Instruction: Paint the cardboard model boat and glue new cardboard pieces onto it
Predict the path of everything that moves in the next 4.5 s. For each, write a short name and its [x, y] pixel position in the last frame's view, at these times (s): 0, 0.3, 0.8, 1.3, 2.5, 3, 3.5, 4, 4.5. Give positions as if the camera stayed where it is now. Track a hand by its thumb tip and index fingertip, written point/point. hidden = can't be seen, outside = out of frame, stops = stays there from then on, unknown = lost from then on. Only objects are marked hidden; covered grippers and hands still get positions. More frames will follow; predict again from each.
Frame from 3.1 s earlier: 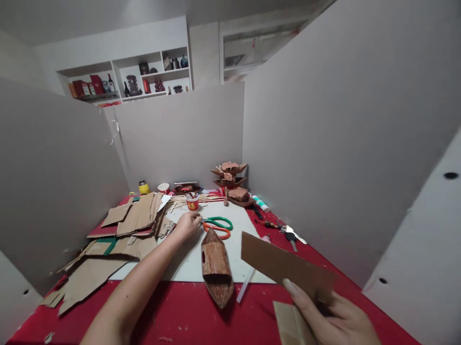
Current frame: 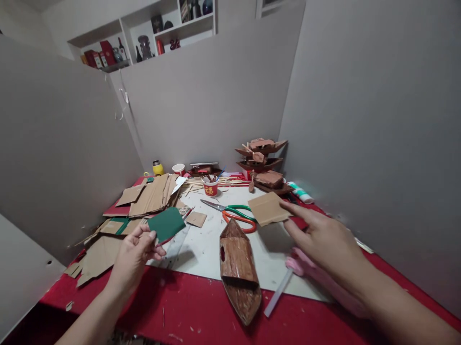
larger plain cardboard piece: [263, 226] [276, 223] [281, 223] stops
green-backed cardboard piece: [166, 225] [202, 226] [267, 247] [262, 256] [256, 279] [247, 252] [251, 248] [228, 270] [235, 275]
left hand: [156, 233]/[150, 233] [192, 238]/[186, 231] [216, 247]/[225, 231] [232, 237]/[232, 245] [245, 266]/[247, 269] [228, 263]/[249, 253] [216, 230]/[223, 217] [210, 236]/[238, 235] [227, 240]/[249, 239]

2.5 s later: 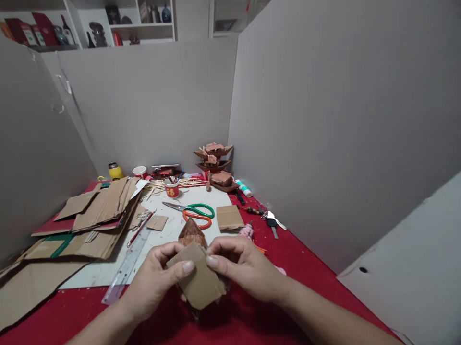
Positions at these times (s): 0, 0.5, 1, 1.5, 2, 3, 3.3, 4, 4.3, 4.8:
green-backed cardboard piece: [197, 276] [190, 252] [195, 246] [176, 274] [180, 276] [195, 273] [191, 275] [193, 276] [195, 281] [189, 268]
left hand: [193, 265]/[196, 267] [178, 265]/[195, 251] [167, 234]/[176, 219] [162, 241]/[188, 235] [178, 242]/[199, 237] [209, 282]/[209, 238] [206, 284]/[206, 237] [208, 292]/[205, 241] [212, 291]/[210, 244] [194, 273]/[202, 243]
right hand: [205, 259]/[209, 269] [215, 238]/[216, 259] [206, 247]/[212, 264] [187, 273]/[197, 299] [192, 277]/[191, 287] [204, 270]/[206, 287] [199, 271]/[203, 290] [197, 275]/[208, 289] [200, 280]/[210, 294] [196, 277]/[207, 294]

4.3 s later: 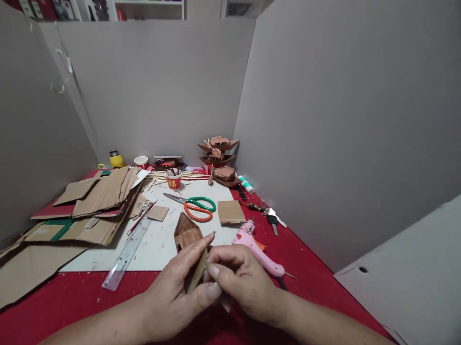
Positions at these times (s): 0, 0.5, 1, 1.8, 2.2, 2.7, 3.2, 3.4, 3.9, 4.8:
green-backed cardboard piece: [198, 271] [193, 258] [199, 258] [196, 251] [202, 260] [202, 257] [200, 251] [205, 257] [204, 259] [200, 251]
left hand: [216, 282]/[214, 236] [198, 263]/[207, 234] [193, 275]/[199, 286] [190, 276]/[197, 260] [194, 279]/[200, 277] [195, 270]/[202, 272] [193, 272]/[199, 262] [195, 271]/[201, 274] [195, 270]/[204, 263] [186, 247]/[187, 257]
right hand: [203, 270]/[213, 284] [199, 267]/[210, 284] [202, 267]/[211, 290] [198, 264]/[211, 282] [206, 272]/[222, 294] [200, 270]/[212, 290] [202, 257]/[210, 285] [205, 266]/[216, 291] [203, 267]/[215, 291] [208, 274]/[205, 299]

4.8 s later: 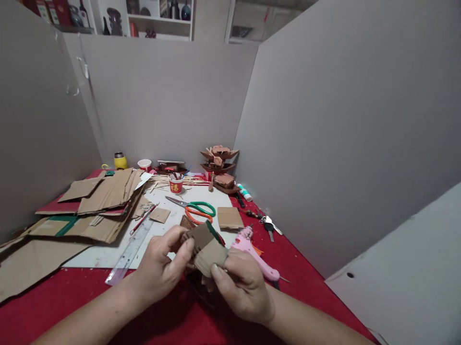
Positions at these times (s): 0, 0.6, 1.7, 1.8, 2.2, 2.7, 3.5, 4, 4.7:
green-backed cardboard piece: [206, 248] [203, 244] [185, 249] [186, 250] [188, 250] [185, 243] [185, 245] [188, 261] [184, 245]
left hand: [193, 243]/[194, 253] [186, 238]/[188, 247] [185, 259]/[196, 251] [190, 253]/[200, 250] [194, 251]/[200, 254] [190, 241]/[189, 248] [195, 249]/[198, 249] [201, 257]/[202, 269] [192, 250]/[203, 246]
right hand: [213, 269]/[210, 292] [214, 263]/[214, 291] [194, 235]/[196, 238] [194, 236]/[196, 242] [201, 235]/[200, 243] [205, 256]/[207, 268] [207, 256]/[210, 268] [197, 247]/[206, 252] [204, 233]/[208, 252]

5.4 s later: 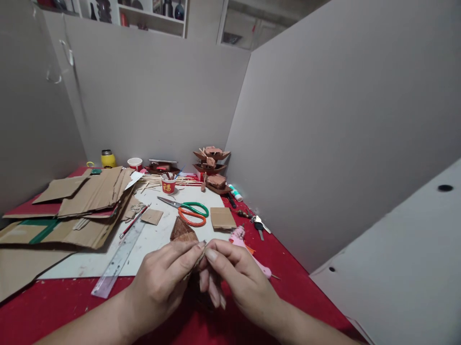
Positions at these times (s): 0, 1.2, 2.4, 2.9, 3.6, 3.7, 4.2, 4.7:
green-backed cardboard piece: [197, 259] [191, 264] [182, 257] [182, 258] [183, 261] [184, 263] [185, 265] [184, 256]
left hand: [191, 269]/[208, 249] [192, 271]/[209, 253] [189, 241]/[191, 242] [192, 250]/[194, 248] [200, 261]/[195, 256] [201, 263]/[197, 256] [203, 265]/[199, 258] [183, 239]/[185, 237]
right hand: [203, 250]/[203, 270] [202, 253]/[206, 279] [202, 274]/[207, 290] [201, 274]/[204, 289] [203, 278]/[212, 300] [205, 281]/[213, 305] [205, 281]/[207, 294] [202, 275]/[203, 284]

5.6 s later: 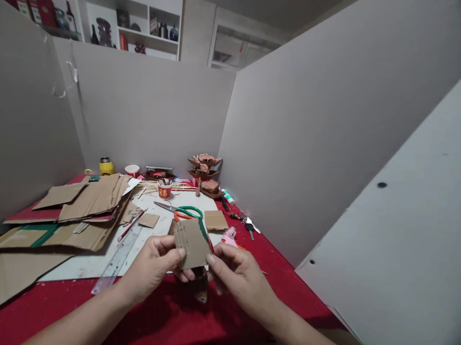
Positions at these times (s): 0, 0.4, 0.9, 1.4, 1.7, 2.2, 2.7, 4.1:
green-backed cardboard piece: [192, 243] [193, 252] [193, 256] [188, 243] [189, 243] [202, 271] [205, 293] [151, 214]
left hand: [192, 249]/[201, 255] [199, 266]/[205, 262] [198, 261]/[208, 269] [189, 248]/[195, 247] [187, 249]/[194, 240] [187, 274]/[206, 265] [181, 256]/[198, 235] [147, 206]/[145, 202]
right hand: [205, 254]/[210, 270] [203, 252]/[208, 265] [203, 253]/[206, 268] [212, 247]/[211, 249] [218, 249]/[212, 264] [219, 257]/[218, 276] [223, 270]/[236, 296] [187, 218]/[186, 213]

